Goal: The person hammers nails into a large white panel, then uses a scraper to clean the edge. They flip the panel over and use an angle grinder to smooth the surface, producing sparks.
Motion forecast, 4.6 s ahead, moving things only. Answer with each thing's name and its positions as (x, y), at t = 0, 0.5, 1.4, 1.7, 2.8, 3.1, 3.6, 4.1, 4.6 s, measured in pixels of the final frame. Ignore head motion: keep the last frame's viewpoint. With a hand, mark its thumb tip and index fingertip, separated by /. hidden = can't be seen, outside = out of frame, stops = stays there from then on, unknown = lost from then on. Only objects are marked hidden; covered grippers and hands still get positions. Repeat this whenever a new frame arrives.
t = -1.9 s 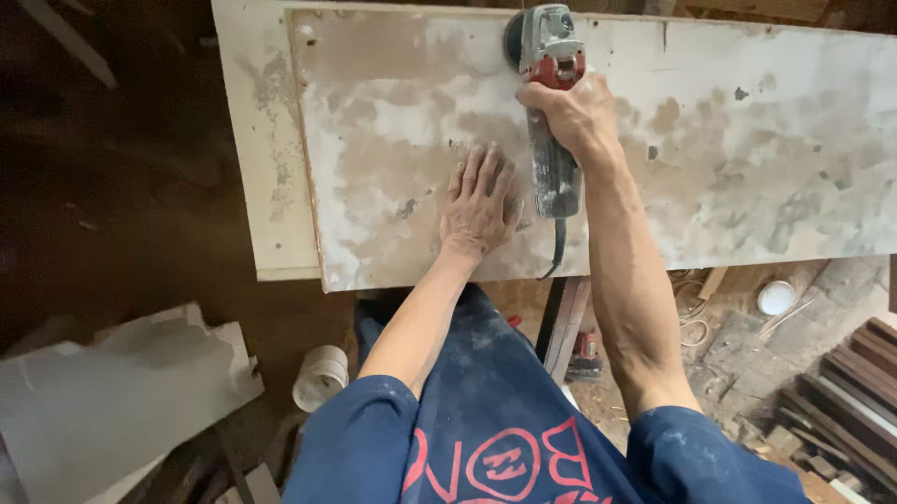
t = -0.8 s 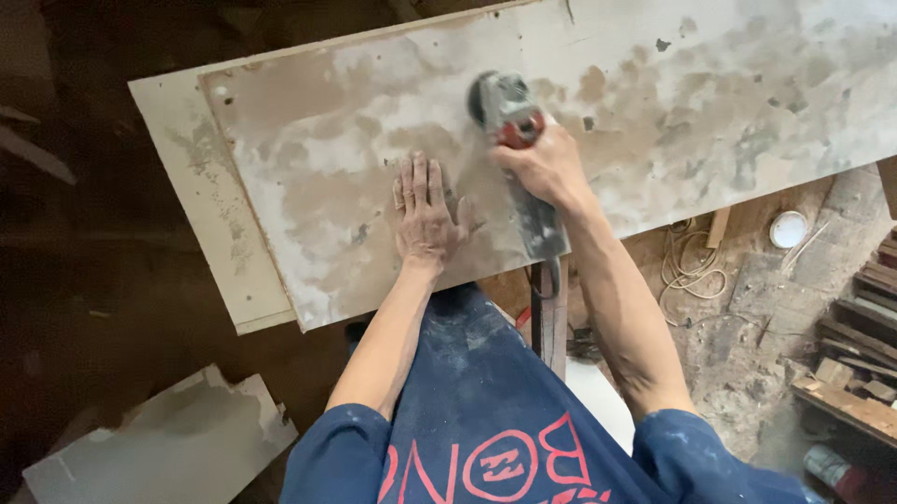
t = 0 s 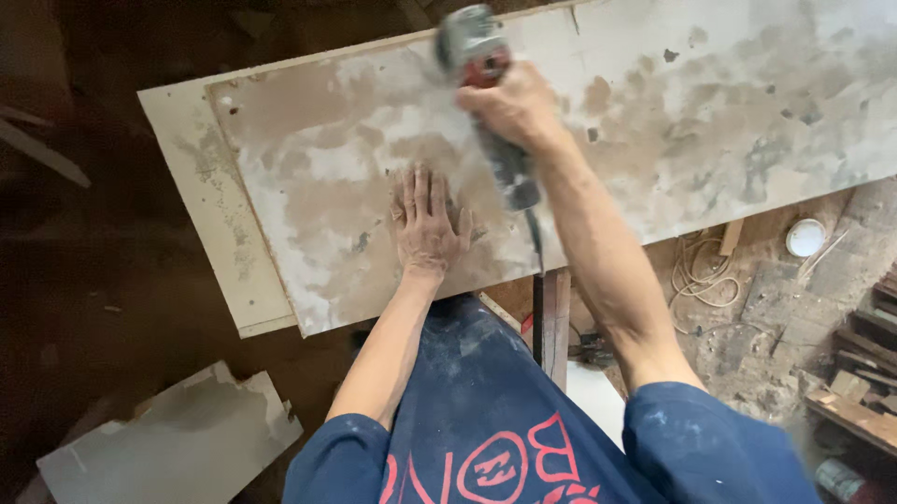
gray and red angle grinder: (492, 101) (582, 80) (469, 174) (427, 245) (585, 311) (644, 287) (621, 277) (575, 288) (530, 355)
left hand: (465, 212)/(435, 172) (459, 210)/(428, 169) (408, 195)/(383, 170) (347, 228)/(322, 208) (466, 234)/(447, 191) (532, 222)/(520, 175) (520, 223)/(509, 178) (497, 218)/(493, 186) (347, 258)/(348, 243)
right hand: (465, 98)/(478, 90) (554, 70)/(564, 71) (441, 178)/(457, 152) (405, 256)/(438, 221) (563, 298)/(591, 285) (629, 270)/(637, 262) (604, 265)/(623, 254) (557, 276)/(586, 266) (504, 351)/(529, 324)

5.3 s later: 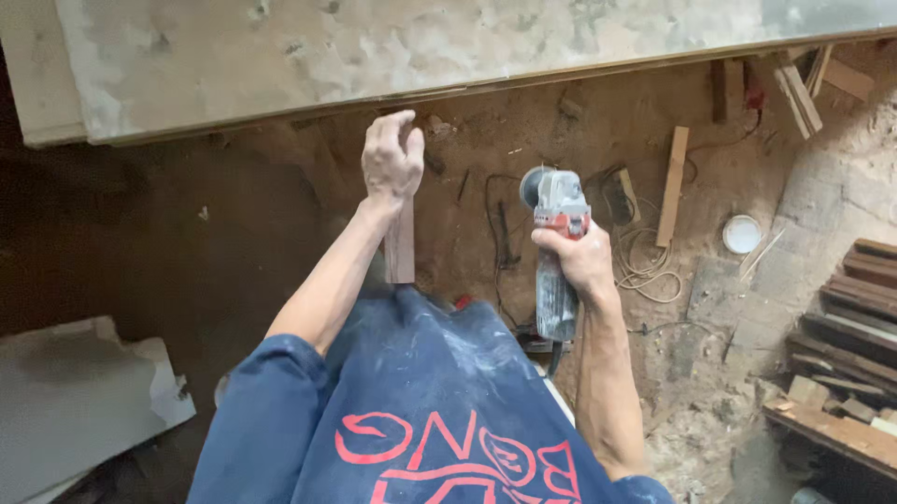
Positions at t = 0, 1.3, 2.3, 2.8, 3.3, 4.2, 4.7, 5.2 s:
gray and red angle grinder: (559, 249) (573, 131) (532, 80) (545, 74) (504, 64) (521, 64) (515, 76) (496, 21)
left hand: (411, 128)/(406, 111) (410, 83)/(390, 51) (404, 59)/(383, 34) (408, 56)/(386, 32) (407, 49)/(387, 21) (409, 46)/(395, 23) (417, 54)/(391, 28) (435, 57)/(392, 30)
right hand: (538, 234)/(548, 223) (546, 126)/(561, 117) (507, 74)/(524, 60) (515, 71)/(532, 56) (477, 63)/(493, 51) (494, 69)/(509, 56) (487, 75)/(503, 63) (467, 17)/(483, 10)

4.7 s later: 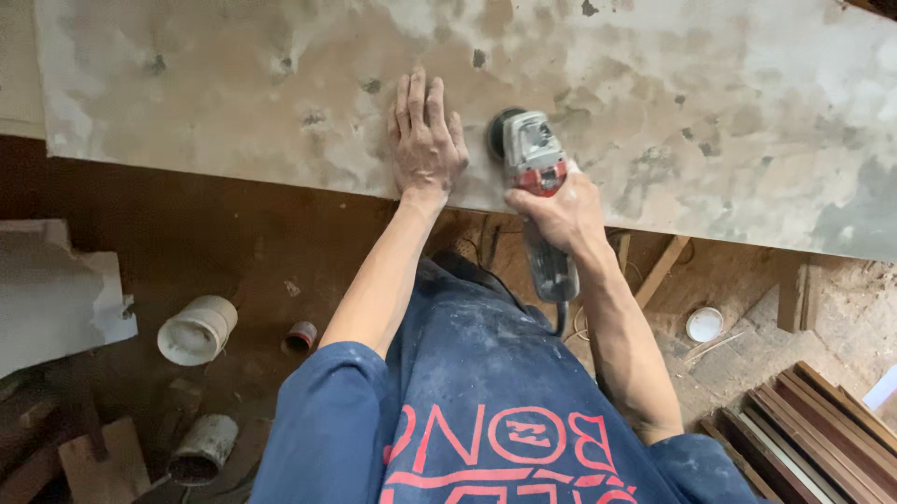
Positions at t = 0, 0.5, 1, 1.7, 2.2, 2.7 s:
gray and red angle grinder: (542, 202) (544, 141) (530, 147) (582, 148) (584, 152) (574, 146)
left hand: (454, 116)/(436, 80) (472, 125)/(436, 81) (455, 120)/(435, 84) (471, 129)/(437, 82) (473, 129)/(438, 83) (464, 129)/(431, 85)
right hand: (513, 194)/(536, 178) (515, 130)/(537, 117) (505, 136)/(530, 121) (559, 133)/(577, 123) (567, 131)/(582, 118) (554, 130)/(573, 121)

